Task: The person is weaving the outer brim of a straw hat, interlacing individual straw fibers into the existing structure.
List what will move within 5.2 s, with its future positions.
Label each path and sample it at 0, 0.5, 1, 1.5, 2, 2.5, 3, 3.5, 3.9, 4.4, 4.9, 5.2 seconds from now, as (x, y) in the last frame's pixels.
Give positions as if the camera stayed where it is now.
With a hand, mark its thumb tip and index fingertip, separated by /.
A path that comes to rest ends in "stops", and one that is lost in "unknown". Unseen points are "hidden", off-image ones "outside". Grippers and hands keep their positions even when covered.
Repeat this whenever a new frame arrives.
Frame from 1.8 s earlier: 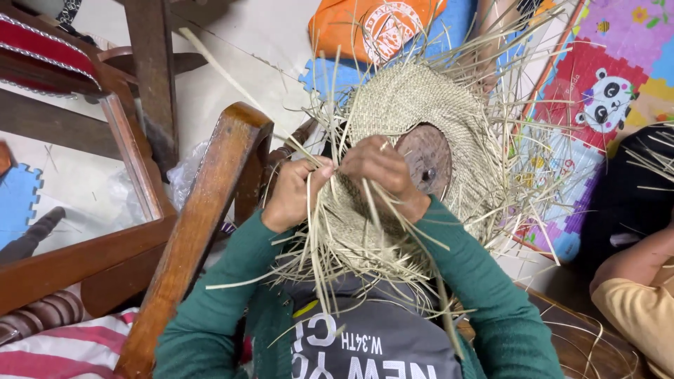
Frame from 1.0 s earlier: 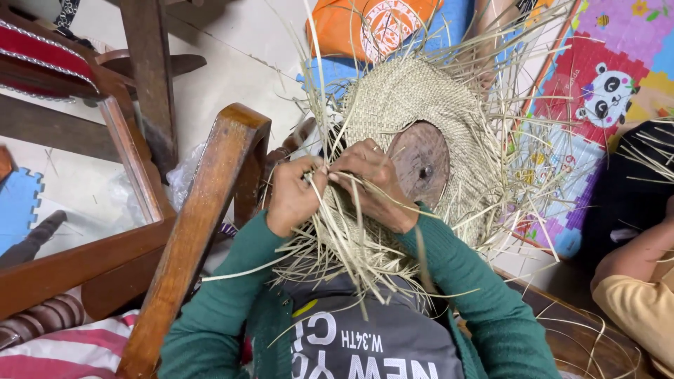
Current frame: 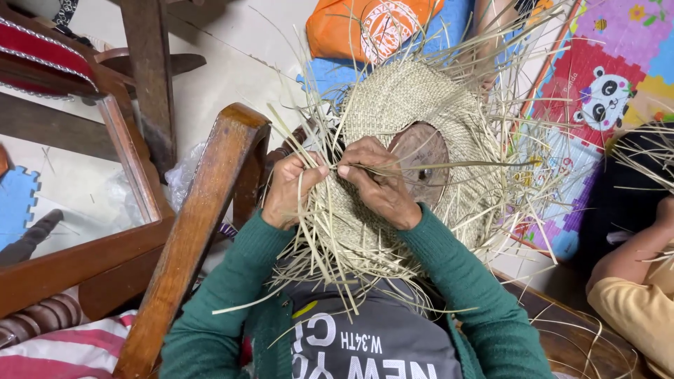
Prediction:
left hand: (325, 168)/(322, 167) (326, 170)/(326, 171) (327, 165)/(324, 176) (329, 170)/(335, 172) (331, 170)/(332, 178) (333, 162)/(328, 171) (331, 169)/(335, 173) (334, 168)/(335, 162) (331, 167)/(331, 161) (330, 168)/(334, 172) (330, 166)/(333, 161) (333, 165)/(334, 163)
right hand: (340, 166)/(338, 168) (332, 176)/(330, 174) (331, 154)/(332, 154) (336, 180)/(333, 159) (339, 181)/(336, 169) (341, 167)/(340, 168) (339, 151)/(340, 152) (344, 157)/(347, 162) (335, 169)/(343, 164) (347, 177)/(344, 167) (339, 161)/(345, 155) (340, 169)/(342, 173)

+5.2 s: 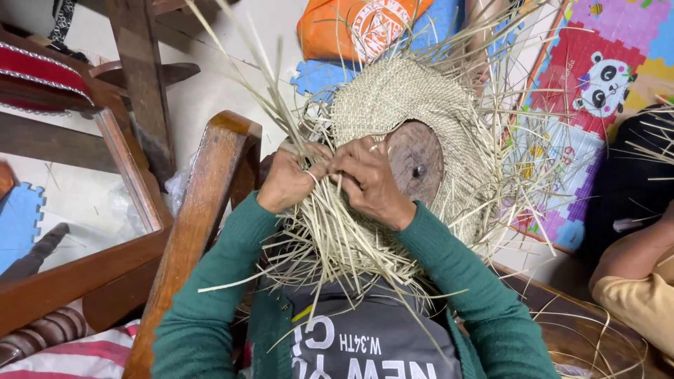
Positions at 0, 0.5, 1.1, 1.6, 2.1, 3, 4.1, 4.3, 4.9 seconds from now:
left hand: (327, 165)/(328, 163) (331, 164)/(327, 159) (334, 163)/(328, 171) (342, 169)/(328, 169) (313, 164)/(317, 160) (340, 166)/(328, 160) (307, 175)/(305, 174) (305, 172)/(305, 174) (304, 175)/(309, 177)
right hand: (334, 169)/(336, 173) (339, 175)/(336, 178) (348, 148)/(345, 141) (352, 156)/(347, 160) (316, 212)/(322, 200) (343, 166)/(343, 167) (352, 162)/(351, 143) (354, 172)/(347, 154) (308, 171)/(302, 167)

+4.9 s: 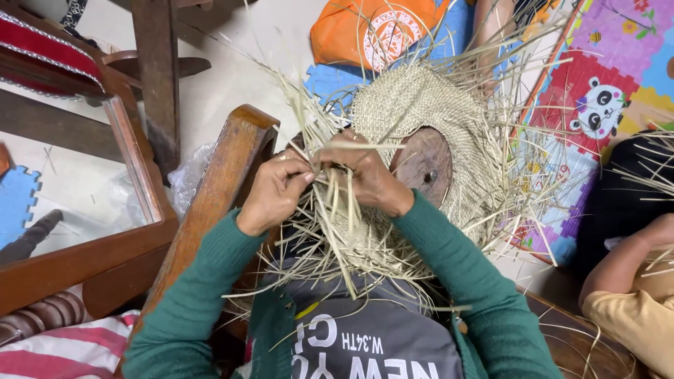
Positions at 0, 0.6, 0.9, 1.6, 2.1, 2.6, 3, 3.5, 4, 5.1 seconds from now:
right hand: (318, 173)/(313, 169) (317, 163)/(319, 167) (328, 176)/(330, 190) (318, 177)/(321, 170) (326, 189)/(322, 181) (328, 188)/(323, 177) (325, 169)/(332, 167) (333, 190)/(334, 177) (333, 160)/(332, 160) (338, 165)/(332, 166)

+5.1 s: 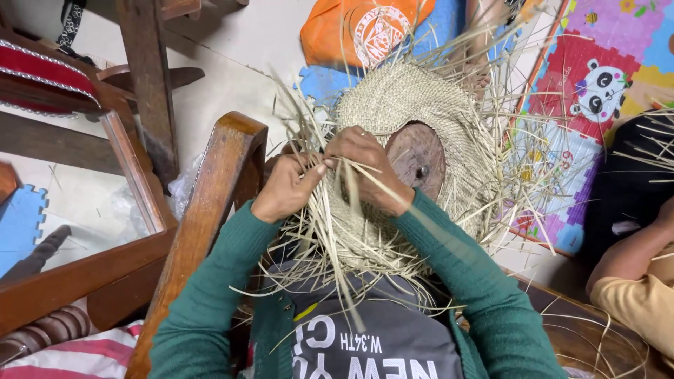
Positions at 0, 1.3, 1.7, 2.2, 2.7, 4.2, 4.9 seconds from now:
partly woven straw hat: (403, 171) (401, 171) (402, 173) (398, 172) (399, 173) (400, 174) (420, 160)
round wooden disc: (415, 164) (415, 164) (415, 164) (415, 164) (415, 164) (415, 164) (431, 163)
left hand: (319, 167)/(327, 176) (323, 166)/(324, 173) (325, 161)/(322, 166) (333, 158)/(331, 160) (324, 167)/(333, 159) (342, 165)/(339, 154) (360, 148)/(350, 150)
right hand: (333, 159)/(327, 161) (339, 175)/(336, 157) (338, 180)/(334, 163) (335, 155)/(337, 154) (330, 148)/(331, 150) (340, 157)/(337, 154) (425, 151)/(432, 153)

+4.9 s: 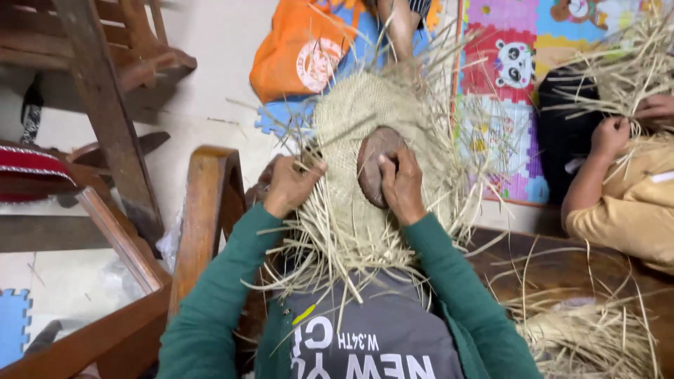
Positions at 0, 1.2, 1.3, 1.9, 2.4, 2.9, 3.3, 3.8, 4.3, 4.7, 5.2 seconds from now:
left hand: (323, 172)/(315, 176) (315, 170)/(313, 179) (317, 172)/(318, 175) (322, 172)/(329, 164) (331, 174)/(323, 148) (330, 183)/(316, 177) (309, 183)/(304, 180) (296, 191)/(294, 199) (288, 190)/(292, 195) (288, 202)/(295, 200) (295, 194)/(299, 192)
right hand: (379, 161)/(386, 162) (370, 152)/(382, 152) (354, 157)/(362, 151) (331, 180)/(330, 170) (347, 173)/(339, 176) (277, 260)/(280, 260) (302, 259)/(290, 251) (326, 202)/(314, 171) (310, 195)/(304, 191) (292, 213)/(287, 204) (304, 214)/(304, 209)

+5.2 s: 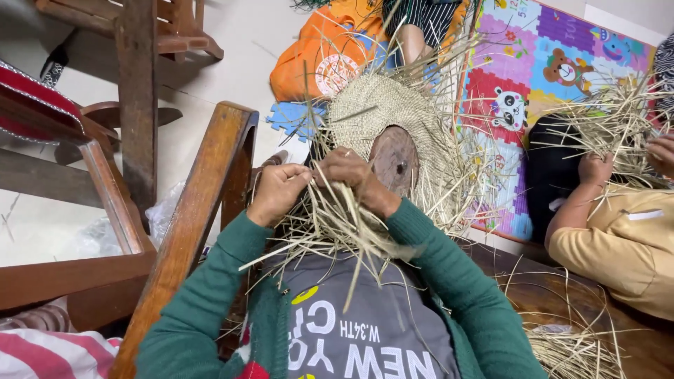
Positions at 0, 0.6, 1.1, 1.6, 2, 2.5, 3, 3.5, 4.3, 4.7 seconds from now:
left hand: (308, 175)/(313, 175) (311, 173)/(315, 175) (312, 170)/(318, 175) (312, 169)/(317, 167) (317, 171)/(323, 175) (317, 172)/(323, 168) (319, 168)/(322, 166) (323, 168)/(326, 170) (326, 160)/(317, 178) (321, 163)/(315, 179)
right hand: (319, 186)/(318, 184) (321, 190)/(315, 175) (314, 175)/(315, 169) (323, 162)/(319, 159) (315, 161)/(319, 161) (336, 177)/(325, 165) (325, 169)/(324, 158) (321, 159)/(326, 155) (321, 184)/(331, 177) (347, 180)/(348, 182)

